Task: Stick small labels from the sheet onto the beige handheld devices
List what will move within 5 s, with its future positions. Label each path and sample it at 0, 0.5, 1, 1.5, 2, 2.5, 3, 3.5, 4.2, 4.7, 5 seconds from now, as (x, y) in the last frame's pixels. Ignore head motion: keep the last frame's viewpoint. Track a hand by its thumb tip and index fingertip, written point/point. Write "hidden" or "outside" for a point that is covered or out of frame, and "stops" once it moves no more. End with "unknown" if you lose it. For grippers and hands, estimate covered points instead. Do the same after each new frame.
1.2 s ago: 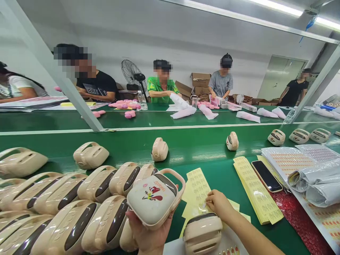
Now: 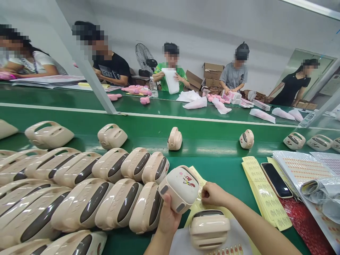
beige handheld device: (180, 188) (181, 189) (186, 191) (186, 191) (187, 184) (175, 167) (175, 167) (175, 167) (175, 167) (175, 167) hidden
beige handheld device: (175, 139) (175, 139) (175, 139) (175, 139) (175, 139) (175, 139) (181, 139) (177, 152) hidden hidden hidden
left hand: (164, 193)/(176, 181) (170, 182)/(174, 172) (180, 183)/(178, 174) (179, 183)/(178, 174) (179, 191)/(184, 173) (192, 190)/(190, 198) (193, 191)/(193, 198) (164, 189)/(171, 173) (61, 173)/(91, 149) (92, 162)/(122, 145) (141, 151)/(144, 142)
right hand: (206, 202)/(204, 202) (209, 185)/(211, 184) (191, 189)/(195, 189) (192, 186)/(194, 187) (201, 172)/(198, 167) (185, 153)/(176, 145) (187, 135)/(190, 128) (203, 147)/(205, 136) (191, 162)/(192, 162) (195, 161)/(195, 164) (195, 158)/(196, 159)

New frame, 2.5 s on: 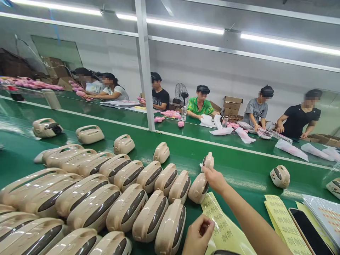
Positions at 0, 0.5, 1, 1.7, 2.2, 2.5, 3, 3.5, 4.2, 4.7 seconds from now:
beige handheld device: (208, 162) (208, 163) (212, 175) (182, 168) (186, 175) (199, 180) (197, 178) (202, 181) (200, 181) (205, 184)
left hand: (214, 220)/(210, 230) (214, 222)/(212, 231) (192, 210)/(197, 195) (150, 176)/(159, 162) (165, 172)/(173, 162) (187, 169)/(183, 162) (188, 168)/(183, 162) (194, 170)/(187, 163) (195, 171)/(188, 163) (201, 172)/(193, 165)
right hand: (206, 177)/(199, 167) (209, 159)/(212, 153) (226, 174)/(227, 163) (208, 189)/(209, 188) (214, 187)/(214, 190) (215, 184)/(216, 186) (209, 190)/(210, 188) (216, 187)/(217, 190) (209, 191)/(210, 190) (218, 185)/(222, 186)

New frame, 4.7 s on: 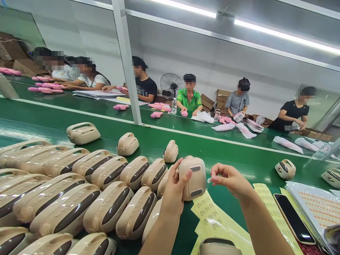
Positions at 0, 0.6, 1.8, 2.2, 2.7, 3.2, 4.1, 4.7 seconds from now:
beige handheld device: (192, 178) (194, 180) (217, 176) (220, 180) (220, 178) stops
beige handheld device: (171, 152) (171, 152) (171, 152) (186, 154) (216, 142) (232, 162) (173, 172) (170, 170)
left hand: (190, 167)/(182, 159) (192, 169)/(184, 160) (190, 163)/(187, 154) (190, 148)/(188, 145) (207, 148)/(208, 138) (230, 196)/(227, 184) (140, 170)/(158, 155) (141, 163)/(161, 154)
right hand: (207, 179)/(212, 180) (201, 181)/(206, 182) (228, 170)/(221, 158) (226, 179)/(222, 161) (223, 176)/(223, 157) (239, 165)/(242, 148) (206, 191)/(205, 193) (207, 191)/(205, 196)

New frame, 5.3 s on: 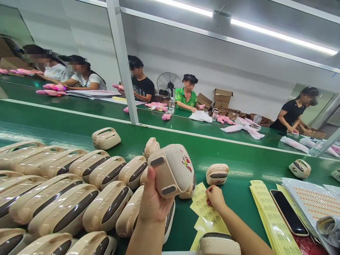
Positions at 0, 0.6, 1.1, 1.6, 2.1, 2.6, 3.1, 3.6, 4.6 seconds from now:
beige handheld device: (171, 170) (191, 173) (196, 173) (194, 173) (191, 172) (227, 191) (243, 187) (246, 186) (246, 186)
beige handheld device: (151, 147) (151, 147) (151, 147) (151, 147) (151, 147) (151, 147) (151, 147) (187, 148) hidden
left hand: (151, 165)/(163, 153) (186, 165)/(183, 156) (193, 167)/(183, 159) (192, 167)/(182, 160) (192, 166)/(189, 159) (230, 212)/(226, 186) (179, 141)/(176, 137) (181, 142)/(179, 140) (185, 172)/(200, 165)
right hand: (204, 190)/(204, 192) (217, 172)/(218, 178) (207, 175)/(208, 179) (205, 174)/(207, 177) (213, 175)/(214, 180) (236, 173)/(237, 165) (251, 185)/(256, 177) (257, 189)/(265, 179) (233, 169)/(233, 146)

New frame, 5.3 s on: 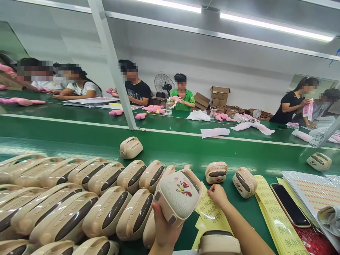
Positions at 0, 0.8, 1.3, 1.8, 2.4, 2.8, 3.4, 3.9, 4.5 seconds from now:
beige handheld device: (178, 195) (183, 197) (189, 200) (188, 201) (182, 201) outside outside hidden outside
left hand: (147, 202)/(172, 183) (179, 197)/(178, 182) (186, 199)/(181, 185) (180, 194)/(180, 184) (154, 198)/(159, 179) (157, 231)/(161, 208) outside unknown
right hand: (207, 189)/(208, 190) (213, 182)/(218, 188) (199, 199)/(207, 199) (207, 188)/(212, 193) (203, 189)/(208, 195) (247, 229)/(243, 221) outside outside outside

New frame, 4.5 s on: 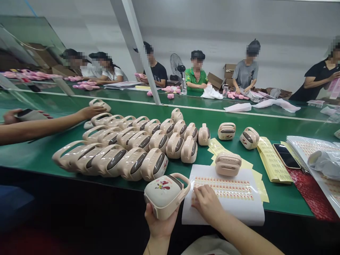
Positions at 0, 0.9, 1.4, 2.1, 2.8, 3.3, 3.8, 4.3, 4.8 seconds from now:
beige handheld device: (165, 194) (183, 196) (183, 197) (185, 199) (185, 197) (184, 198) (199, 217) stops
left hand: (144, 202)/(156, 182) (171, 201)/(179, 186) (172, 202)/(182, 186) (170, 202)/(181, 188) (172, 199)/(185, 187) (169, 199)/(182, 188) (195, 243)/(197, 198) (198, 240)/(200, 198) (196, 244)/(198, 199)
right hand: (192, 200)/(193, 193) (198, 192)/(197, 203) (202, 193)/(200, 203) (196, 192)/(205, 176) (199, 192)/(195, 192) (202, 198)/(203, 197) (207, 207)/(200, 200) (209, 206)/(203, 209) (209, 218)/(199, 207)

